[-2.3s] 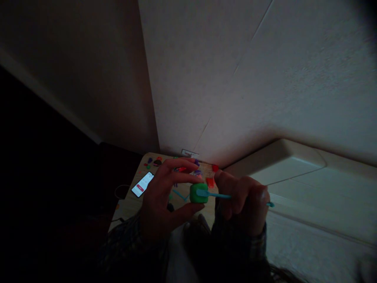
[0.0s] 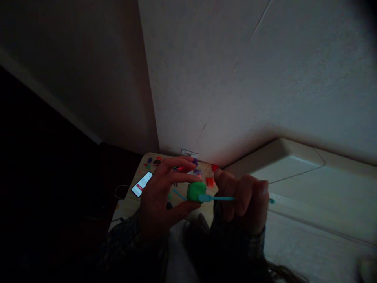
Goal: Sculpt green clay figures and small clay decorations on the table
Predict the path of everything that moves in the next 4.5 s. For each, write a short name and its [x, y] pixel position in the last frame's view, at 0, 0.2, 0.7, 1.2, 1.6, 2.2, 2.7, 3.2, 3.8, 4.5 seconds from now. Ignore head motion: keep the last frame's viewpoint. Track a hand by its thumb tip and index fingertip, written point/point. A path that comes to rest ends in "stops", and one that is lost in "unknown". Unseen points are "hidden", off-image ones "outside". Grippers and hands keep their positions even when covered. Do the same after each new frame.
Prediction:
green clay head with purple face: [196, 191] [196, 191] [195, 191] [203, 200] [203, 202] [202, 198] stops
teal sculpting tool: [236, 200] [236, 199] [238, 185] [226, 184] [242, 187] [248, 192] stops
small purple clay piece: [195, 162] [195, 161] [199, 168] [205, 175] [209, 181] [204, 171] [203, 170] [203, 169] [202, 170] [204, 173]
left hand: [201, 202]/[200, 182] [202, 201]/[200, 182] [194, 198]/[202, 184] [200, 203]/[208, 190] [206, 217]/[206, 194] [204, 210]/[204, 189] stops
right hand: [264, 180]/[238, 217] [262, 181]/[238, 219] [255, 199]/[233, 199] [206, 209]/[218, 192] [240, 207]/[237, 191] [273, 195]/[244, 210] [268, 196]/[245, 213] [267, 198]/[245, 214] [266, 197]/[247, 213] [271, 195]/[247, 212]

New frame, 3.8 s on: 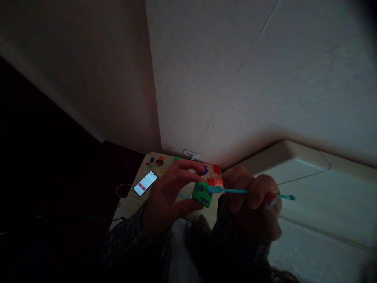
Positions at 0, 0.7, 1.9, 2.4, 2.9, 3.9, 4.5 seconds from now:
green clay head with purple face: [203, 194] [204, 195] [180, 184] [171, 177] [170, 173] [177, 175] hidden
teal sculpting tool: [251, 193] [251, 193] [194, 182] [188, 179] [183, 176] hidden hidden
small purple clay piece: [206, 170] [207, 173] [181, 177] [173, 172] [171, 169] [189, 137] [212, 142]
left hand: [206, 207]/[205, 185] [206, 206]/[205, 187] [181, 187]/[181, 181] [171, 178]/[173, 175] [170, 175]/[171, 172] [184, 186]/[179, 165] unknown
right hand: [269, 197]/[249, 212] [273, 195]/[249, 211] [198, 181]/[191, 185] unknown

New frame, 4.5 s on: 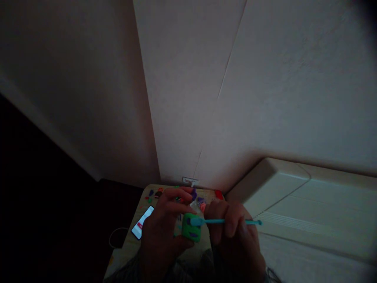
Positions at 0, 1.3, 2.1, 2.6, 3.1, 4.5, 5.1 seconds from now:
green clay head with purple face: [191, 227] [194, 213] [191, 215] [197, 214] [202, 215] stops
teal sculpting tool: [226, 222] [226, 205] [233, 201] [224, 194] [224, 197] [226, 196] [236, 203]
left hand: [196, 239]/[192, 216] [199, 224]/[196, 204] [191, 218]/[197, 211] [194, 223]/[202, 205] [202, 218]/[207, 211] stops
right hand: [240, 221]/[227, 238] [238, 206]/[228, 219] [224, 221]/[213, 210] [199, 220]/[208, 211] [200, 226]/[208, 213] [201, 220]/[206, 216] [207, 222]/[204, 229]

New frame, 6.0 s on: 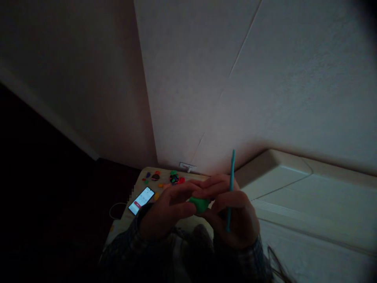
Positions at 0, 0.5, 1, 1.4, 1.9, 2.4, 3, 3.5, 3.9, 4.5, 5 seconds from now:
green clay head with purple face: [199, 204] [201, 200] [202, 204] [201, 204] [201, 203] [201, 202] [205, 205] [203, 212] [194, 214] [199, 204] [200, 211]
teal sculpting tool: [231, 190] [230, 192] [230, 191] [228, 191] [228, 191] [228, 189] [230, 189] [228, 191] [237, 182] [240, 188] [233, 191]
left hand: [195, 208]/[207, 193] [200, 199]/[203, 194] [201, 204]/[206, 202] [196, 204]/[211, 192] [199, 205]/[211, 194] [197, 206]/[203, 195] [205, 205]/[211, 198] [205, 217]/[205, 201] [199, 229]/[195, 204] [198, 218]/[203, 190] [198, 210]/[203, 202]
right hand: [199, 209]/[208, 212] [199, 204]/[207, 211] [202, 208]/[207, 213] [199, 209]/[207, 215] [199, 207]/[207, 213] [198, 207]/[207, 209] [201, 214]/[214, 209] [202, 221]/[214, 216] [212, 202]/[222, 187] [204, 213]/[214, 202] [202, 226]/[210, 210]

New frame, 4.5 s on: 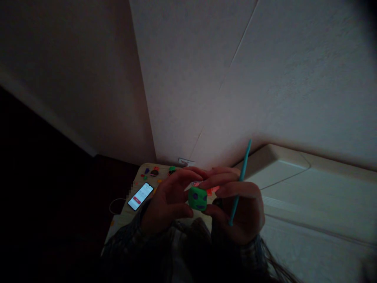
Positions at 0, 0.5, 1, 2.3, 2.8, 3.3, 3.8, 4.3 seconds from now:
green clay head with purple face: [198, 199] [198, 206] [186, 195] [188, 198] [194, 198] [194, 198] [198, 200] [194, 195]
teal sculpting tool: [240, 182] [233, 185] [233, 174] [232, 176] [235, 176] [230, 177] [230, 177] [226, 175]
small purple clay piece: hidden hidden [207, 185] [212, 183] [216, 186] [212, 184] [208, 184] [203, 180]
left hand: [197, 214]/[202, 184] [196, 206]/[202, 197] [182, 191]/[192, 192] [184, 193]/[194, 194] [194, 193]/[200, 197] [195, 194]/[199, 196] [197, 197]/[203, 200] [194, 190]/[198, 191]
right hand: [203, 208]/[213, 196] [201, 221]/[209, 205] [211, 185]/[216, 176] [209, 186]/[206, 179] [217, 186]/[211, 186] [208, 187]/[206, 186] [212, 180]/[206, 181] [206, 182]/[202, 182]

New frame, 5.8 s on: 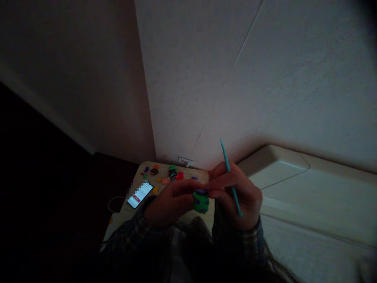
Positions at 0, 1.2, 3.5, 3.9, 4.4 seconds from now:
green clay head with purple face: [201, 202] [201, 201] [194, 193] stops
teal sculpting tool: [231, 178] [224, 179] hidden [249, 186] [243, 200]
left hand: [199, 198]/[202, 196] [200, 196]/[204, 193] [196, 198]/[199, 185] [191, 199]/[196, 190] [192, 199]/[196, 190]
right hand: [208, 192]/[204, 190] [208, 194]/[201, 191] [226, 166]/[214, 155] [274, 197]/[237, 181] [270, 210]/[229, 216]

